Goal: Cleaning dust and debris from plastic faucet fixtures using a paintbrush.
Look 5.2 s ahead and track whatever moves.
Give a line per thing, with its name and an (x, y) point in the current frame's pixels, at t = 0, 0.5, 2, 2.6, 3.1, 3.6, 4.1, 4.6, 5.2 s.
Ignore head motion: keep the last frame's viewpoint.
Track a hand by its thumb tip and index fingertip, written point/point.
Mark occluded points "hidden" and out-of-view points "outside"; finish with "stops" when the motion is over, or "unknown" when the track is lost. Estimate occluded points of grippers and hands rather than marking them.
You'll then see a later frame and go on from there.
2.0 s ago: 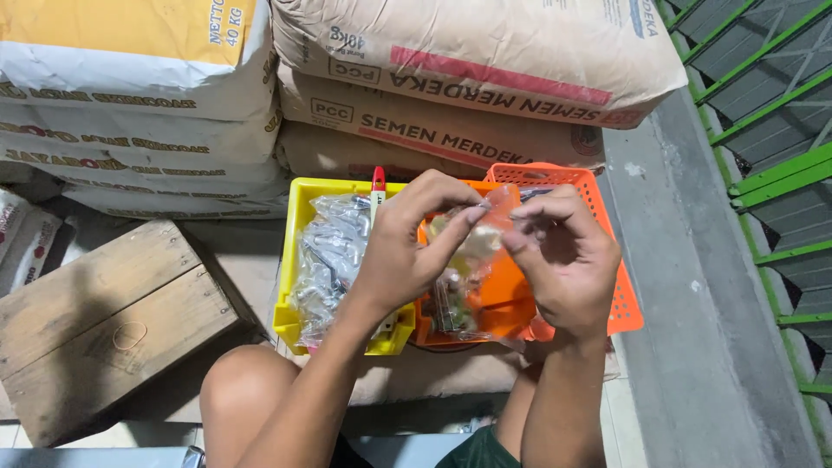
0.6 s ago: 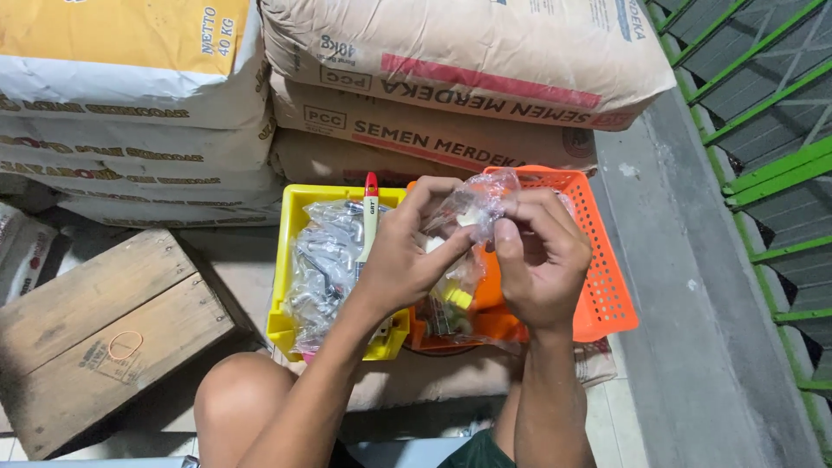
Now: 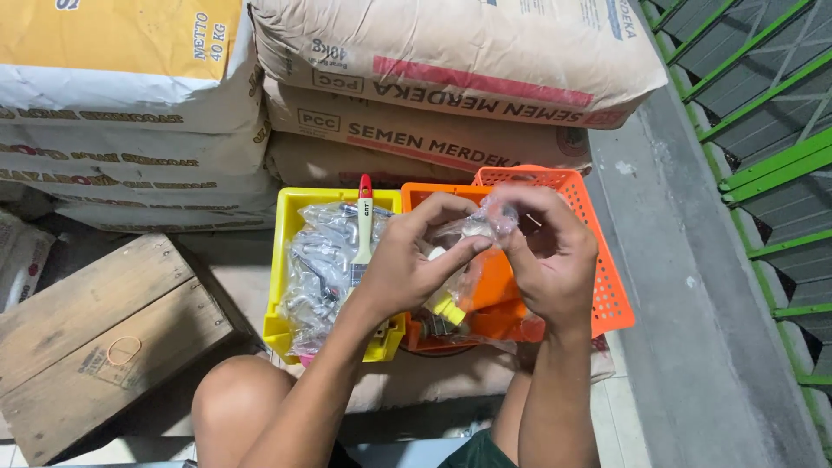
bagged white faucet with yellow handle: (455, 260) (456, 258) (452, 274) (443, 270) (439, 276) (432, 269) (427, 257) (537, 261) (545, 294)
left hand: (481, 246)/(480, 216) (482, 244)/(472, 218) (475, 255)/(466, 234) (469, 247)/(457, 229) (473, 254)/(459, 239) (466, 247)/(450, 231) (455, 234)/(441, 215) (447, 212)/(432, 161) (420, 198)/(404, 160)
right hand: (497, 219)/(497, 198) (510, 217)/(483, 227) (502, 227)/(506, 207) (502, 230)/(478, 226) (490, 223)/(497, 213) (483, 229)/(460, 224) (475, 226)/(528, 162) (592, 261)/(599, 242) (571, 304)/(568, 290)

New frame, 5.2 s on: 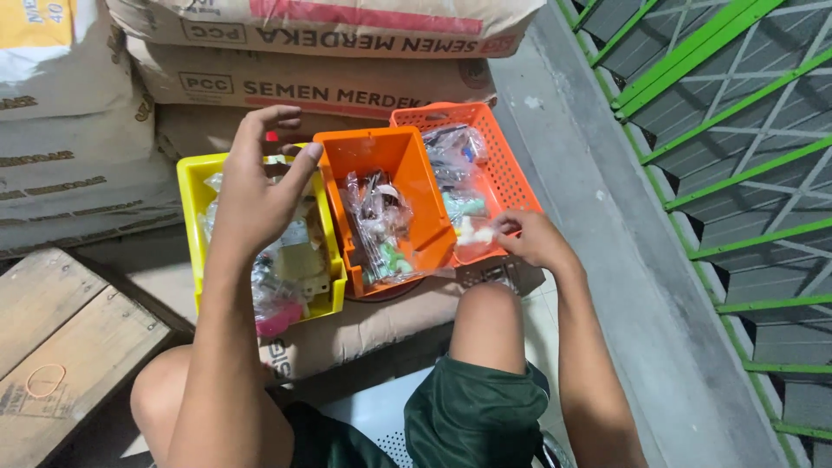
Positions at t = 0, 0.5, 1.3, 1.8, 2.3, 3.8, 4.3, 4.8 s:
mint green plastic faucet: (394, 264) (394, 264) (394, 264) (388, 259) (409, 220) (382, 130) (371, 135) (370, 188)
clear plastic bag with green tap handle: (391, 260) (391, 260) (391, 260) (386, 257) (407, 220) (390, 122) (378, 134) (369, 194)
left hand: (318, 147)/(294, 110) (324, 154)/(307, 118) (322, 154)/(309, 120) (325, 158)/(313, 125) (330, 155)/(319, 125) (348, 163)/(353, 144) (336, 156)/(340, 136) (364, 183)/(377, 172)
right hand: (501, 240)/(497, 228) (401, 247)/(388, 220) (398, 246)/(406, 246) (395, 274)/(397, 231) (428, 223)/(427, 203) (447, 149)/(458, 147) (407, 175)/(430, 143) (399, 173)/(378, 173)

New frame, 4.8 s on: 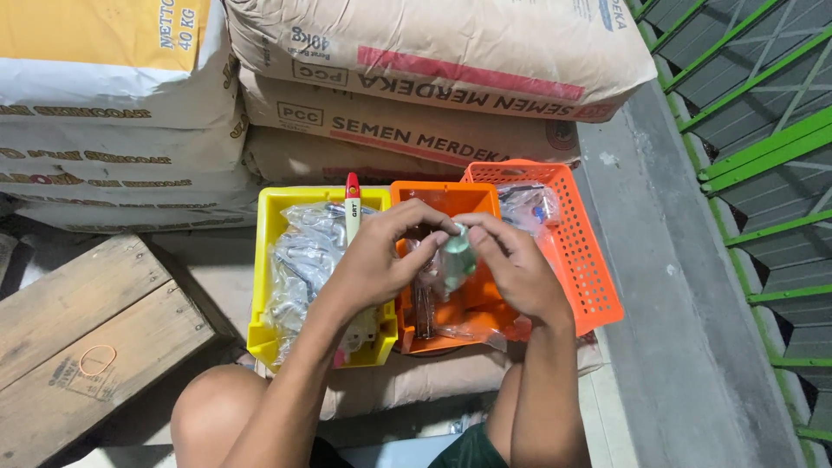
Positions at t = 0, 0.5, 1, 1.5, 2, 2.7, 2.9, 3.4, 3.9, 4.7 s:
mint green plastic faucet: (456, 256) (440, 262) (449, 243) (432, 241) (434, 245) (423, 239) (434, 236) (438, 256) (435, 284) (436, 281)
clear plastic bag with green tap handle: (455, 263) (438, 268) (443, 249) (432, 248) (434, 250) (451, 221) (460, 219) (447, 240) (438, 263) (446, 253)
left hand: (442, 238)/(456, 229) (435, 233)/(448, 219) (446, 238)/(457, 215) (434, 245)/(438, 234) (437, 248)/(439, 243) (419, 219)/(423, 223) (429, 217)/(433, 218) (438, 226)/(439, 219) (449, 234)/(449, 227) (448, 233)/(453, 221)
right hand: (475, 229)/(451, 224) (463, 252)/(459, 247) (487, 227)/(483, 227) (473, 240)/(472, 228) (475, 249)/(468, 245) (494, 241)/(487, 215) (484, 223)/(483, 220) (474, 225)/(465, 218) (464, 227)/(456, 242) (473, 219)/(467, 229)

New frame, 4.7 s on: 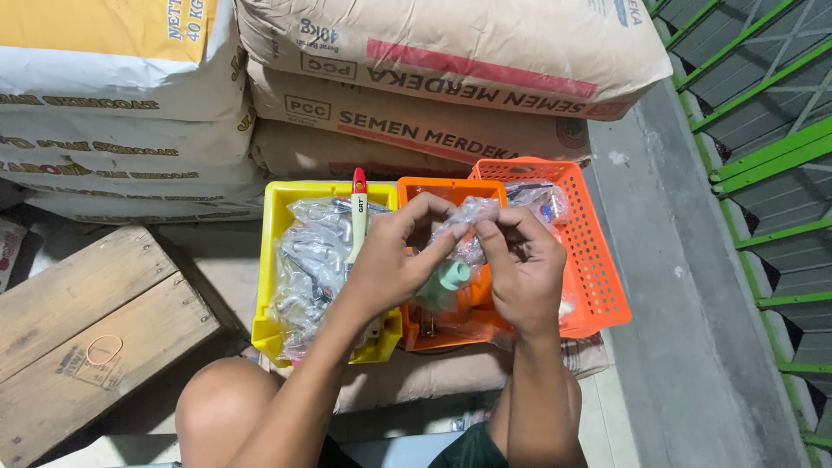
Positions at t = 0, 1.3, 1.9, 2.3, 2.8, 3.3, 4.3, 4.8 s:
mint green plastic faucet: (445, 282) (454, 277) (445, 258) (439, 277) (472, 252) (456, 248) (451, 241) (485, 196)
clear plastic bag with green tap handle: (455, 254) (460, 256) (449, 252) (444, 268) (508, 227) (512, 237) (490, 244) (504, 201)
left hand: (458, 233)/(463, 221) (458, 240)/(457, 221) (446, 217)/(450, 220) (471, 237)/(475, 235) (474, 274)/(485, 240) (459, 258)/(469, 244) (457, 252)/(446, 228) (454, 236)/(456, 207)
right hand: (482, 220)/(476, 230) (481, 231)/(482, 205) (476, 266)/(476, 267) (464, 266)/(470, 251) (545, 226)/(538, 208) (590, 244)/(547, 233) (496, 253)/(498, 228) (525, 223)/(527, 202)

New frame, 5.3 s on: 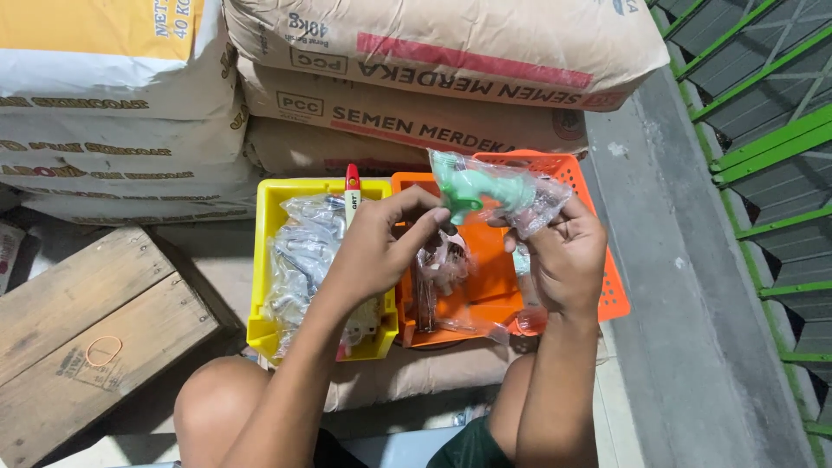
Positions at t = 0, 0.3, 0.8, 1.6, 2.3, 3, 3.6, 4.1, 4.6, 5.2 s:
mint green plastic faucet: (484, 187) (489, 183) (473, 182) (508, 197) (513, 206) (555, 204) (669, 201) (539, 183) (356, 136) (377, 132)
clear plastic bag with green tap handle: (499, 194) (503, 189) (490, 191) (510, 205) (501, 216) (487, 218) (496, 219) (468, 252) (462, 242) (462, 242)
paintbrush with red-tipped cream handle: (352, 205) (352, 205) (352, 205) (352, 205) (352, 205) (352, 205) (352, 205) (352, 205) (352, 205) (384, 236)
left hand: (442, 218)/(454, 217) (441, 210)/(448, 215) (451, 210)/(436, 193) (438, 208)/(437, 192) (425, 195)/(426, 205) (434, 212)/(433, 221) (452, 244)/(456, 218) (444, 214)/(471, 201) (351, 157)/(358, 145) (358, 152)/(381, 150)
right hand: (521, 211)/(528, 193) (533, 205)/(537, 201) (515, 216)/(533, 197) (560, 214)/(574, 192) (557, 223)/(574, 198) (612, 217)/(622, 193) (736, 228)/(734, 194) (596, 208)/(610, 181) (416, 198)/(406, 181) (398, 219)/(403, 240)

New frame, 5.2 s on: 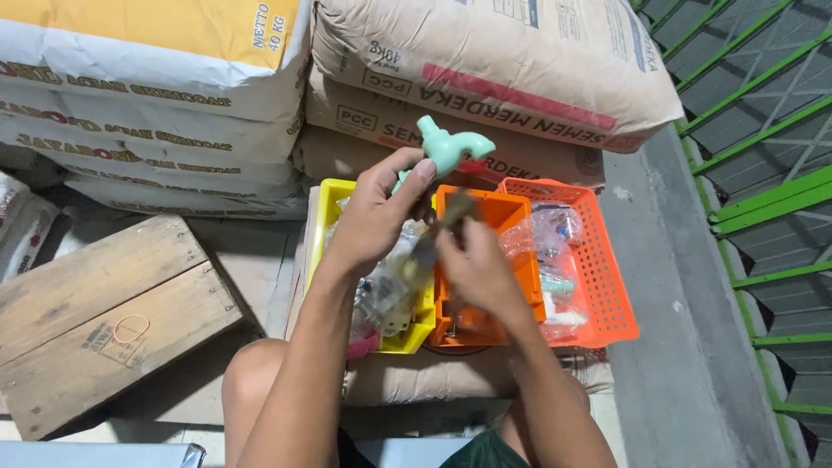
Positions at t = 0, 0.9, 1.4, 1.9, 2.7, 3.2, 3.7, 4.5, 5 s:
mint green plastic faucet: (445, 149) (491, 199) (504, 204) (490, 209) (489, 215) (494, 206) (481, 183) (500, 192) (503, 200)
paintbrush with red-tipped cream handle: (432, 242) (644, 234) (632, 265) (653, 264) (650, 258) (632, 265) (655, 258) (641, 255) (631, 258)
left hand: (427, 164)/(443, 165) (468, 208)/(486, 242) (480, 209)/(493, 245) (489, 222)/(488, 230) (481, 209)/(490, 248) (479, 195)/(493, 241) (485, 217)/(498, 198) (490, 217)/(485, 188) (480, 213)/(494, 218)
right hand: (442, 228)/(443, 248) (549, 233)/(556, 220) (557, 247)/(567, 230) (564, 258)/(572, 241) (568, 250)/(577, 231) (542, 270)/(543, 253) (585, 242)/(604, 219) (549, 253)/(565, 224) (546, 262)/(563, 235)

